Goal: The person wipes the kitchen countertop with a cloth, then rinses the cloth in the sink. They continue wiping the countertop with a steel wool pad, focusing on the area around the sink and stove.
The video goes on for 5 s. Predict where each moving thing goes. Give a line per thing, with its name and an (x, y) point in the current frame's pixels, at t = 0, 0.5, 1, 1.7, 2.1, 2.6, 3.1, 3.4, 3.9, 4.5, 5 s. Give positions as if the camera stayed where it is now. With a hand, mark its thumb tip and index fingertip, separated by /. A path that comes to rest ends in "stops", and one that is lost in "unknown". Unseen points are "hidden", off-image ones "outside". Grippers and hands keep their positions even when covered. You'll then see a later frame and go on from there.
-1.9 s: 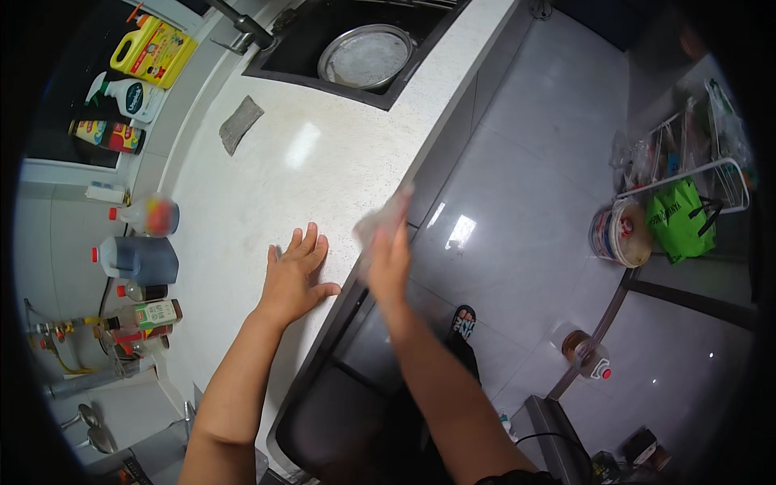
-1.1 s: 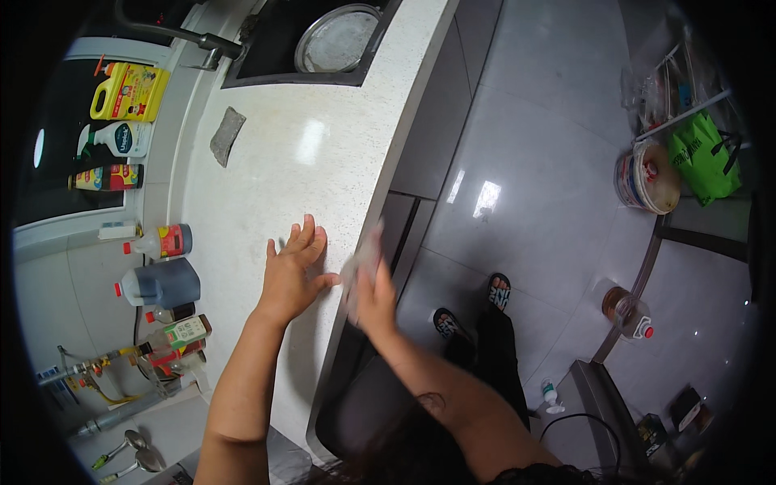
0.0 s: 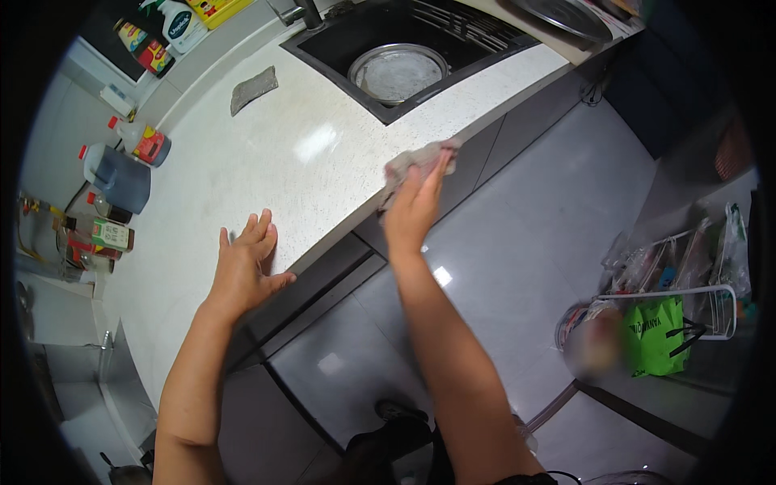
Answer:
gray and pink cloth: (415, 167) (447, 145) (431, 146) (261, 268) (286, 254) (269, 282) (235, 329) (201, 348) (240, 317) (252, 307) (186, 383)
left hand: (286, 286)/(272, 231) (296, 272)/(269, 228) (293, 252)/(282, 240) (242, 309)/(214, 314) (198, 348)/(173, 360) (177, 370)/(157, 379) (173, 380)/(157, 386) stops
right hand: (412, 168)/(446, 148) (449, 142)/(475, 121) (424, 149)/(447, 127) (275, 277)/(251, 276) (292, 259)/(270, 256) (282, 286)/(259, 289) (241, 326)/(218, 331) (195, 343)/(176, 351) (241, 312)/(216, 315) (258, 301)/(231, 306) (178, 378)/(168, 382)

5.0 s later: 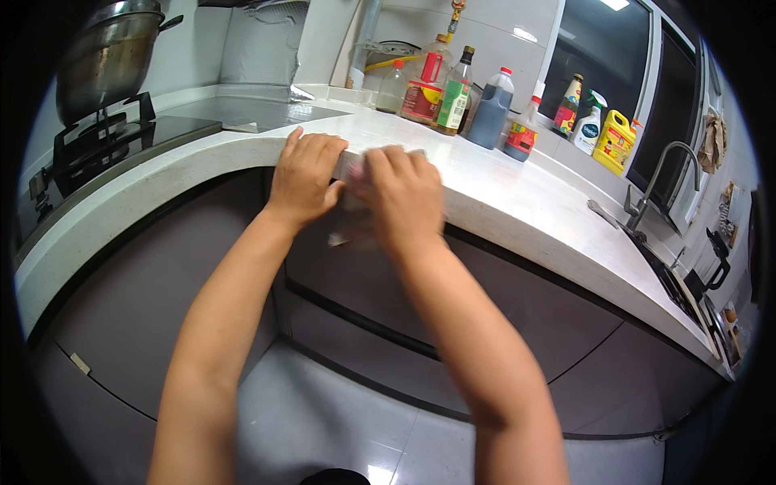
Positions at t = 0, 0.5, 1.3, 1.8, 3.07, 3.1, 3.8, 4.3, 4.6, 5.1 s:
gray and pink cloth: (364, 196) (390, 195) (466, 216) (627, 299) (656, 326) (665, 330) (667, 339) (667, 327) (594, 278) (390, 184)
left hand: (337, 177)/(345, 143) (344, 176)/(353, 143) (332, 176)/(341, 141) (330, 174)/(340, 142) (559, 274)/(591, 252) (560, 274)/(593, 252) (552, 270)/(583, 246) (566, 277)/(589, 252) (522, 271)/(546, 240) (262, 258)/(244, 210)
right hand: (368, 183)/(376, 161) (385, 189)/(394, 167) (459, 219)/(478, 204) (621, 303)/(629, 285) (654, 324)/(666, 311) (662, 329)/(674, 316) (674, 330)/(687, 326) (674, 321)/(686, 322) (576, 284)/(607, 261) (360, 190)/(358, 156)

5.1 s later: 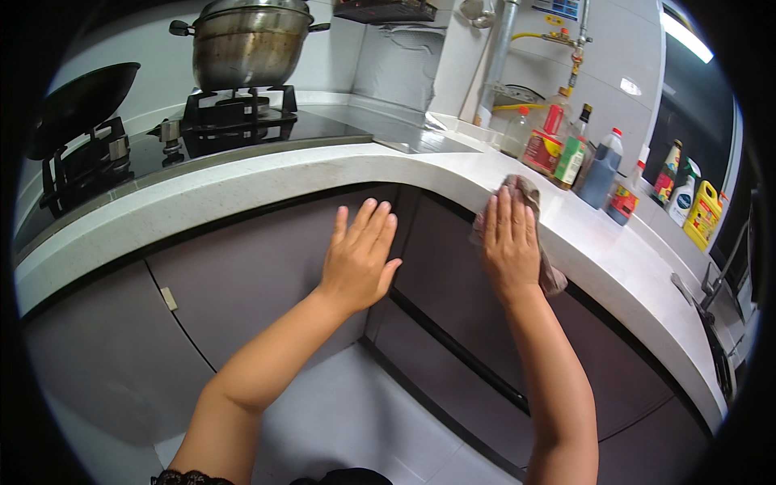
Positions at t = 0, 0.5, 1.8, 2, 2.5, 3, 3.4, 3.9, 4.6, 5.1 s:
gray and pink cloth: (518, 228) (407, 185) (693, 397) (661, 358) (702, 419) hidden hidden hidden hidden (687, 387)
left hand: (395, 263)/(393, 219) (339, 255)/(350, 209) (584, 303)/(614, 271) (620, 341)/(650, 320) (674, 406)/(698, 399) (696, 424)/(713, 417) unknown
right hand: (492, 227)/(497, 197) (405, 180)/(419, 152) (687, 392)/(706, 380) (647, 362)/(670, 345) (704, 410)/(719, 406) unknown

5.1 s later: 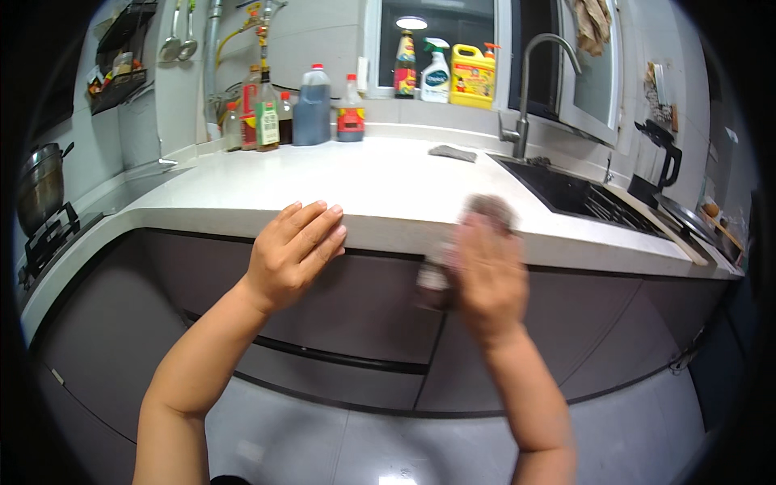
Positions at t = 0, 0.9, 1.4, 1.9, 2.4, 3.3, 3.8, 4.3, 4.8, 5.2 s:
gray and pink cloth: (468, 246) (439, 246) (521, 257) (516, 258) (353, 238) (288, 233) (174, 222) (155, 216) (117, 226) (107, 242)
left hand: (334, 244)/(338, 231) (226, 238)/(229, 221) (361, 231)/(329, 201) (330, 224)/(327, 206) (306, 224)/(308, 207) (184, 269)/(176, 233) (169, 266)/(158, 224) (154, 264)/(140, 230) (89, 309)/(81, 271) (76, 317)/(66, 278)
right hand: (460, 258)/(463, 230) (439, 252)/(432, 225) (524, 261)/(522, 230) (521, 262)/(519, 231) (355, 222)/(362, 185) (295, 236)/(272, 209) (173, 224)/(164, 204) (150, 211)/(141, 196) (113, 227)/(116, 210) (101, 241)/(107, 225)

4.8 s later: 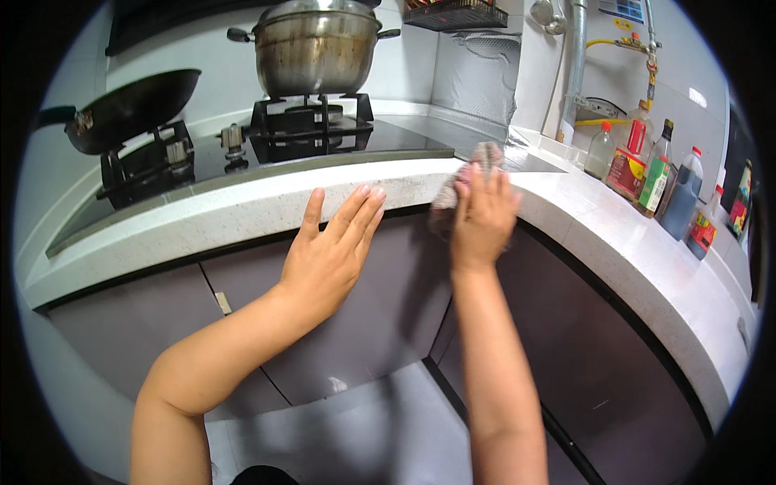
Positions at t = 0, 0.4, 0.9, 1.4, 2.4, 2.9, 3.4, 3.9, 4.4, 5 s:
gray and pink cloth: (467, 188) (439, 196) (391, 209) (397, 219) (498, 216) (357, 225) (363, 229) (249, 225) (369, 208) (370, 227)
left hand: (348, 261)/(373, 209) (318, 263)/(338, 205) (293, 238)/(313, 200) (288, 231)/(306, 201) (286, 228)/(305, 203) (282, 224)/(294, 201) (290, 229)/(302, 202) (205, 259)/(206, 228) (149, 265)/(148, 239) (311, 235)/(326, 203)
right hand: (459, 184)/(475, 165) (428, 188)/(452, 175) (388, 195)/(416, 181) (393, 204)/(416, 188) (486, 198)/(504, 185) (366, 214)/(376, 188) (372, 217)/(383, 188) (249, 240)/(234, 216) (362, 216)/(367, 191) (385, 211)/(397, 191)

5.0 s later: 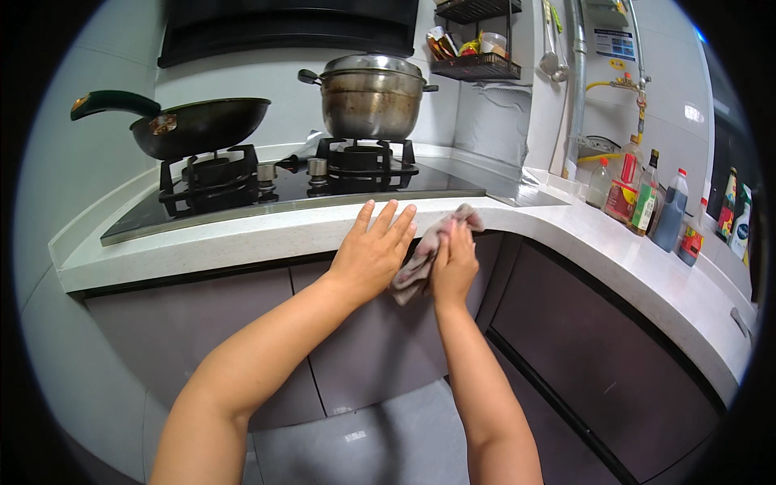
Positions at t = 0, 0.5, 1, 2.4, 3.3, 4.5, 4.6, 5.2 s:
gray and pink cloth: (434, 247) (472, 233) (489, 226) (275, 253) (149, 285) (145, 286) (135, 287) (97, 281)
left hand: (397, 249)/(410, 225) (395, 245)/(417, 226) (400, 239)/(419, 225) (173, 286)/(176, 273) (102, 302)/(98, 287) (99, 323)/(85, 298) (100, 319)/(85, 295) (92, 318)/(76, 292)
right hand: (446, 235)/(455, 220) (477, 224)/(484, 211) (492, 222)/(496, 210) (271, 274)/(257, 257) (145, 304)/(131, 285) (132, 305)/(120, 289) (123, 302)/(112, 285) (94, 298)/(88, 280)

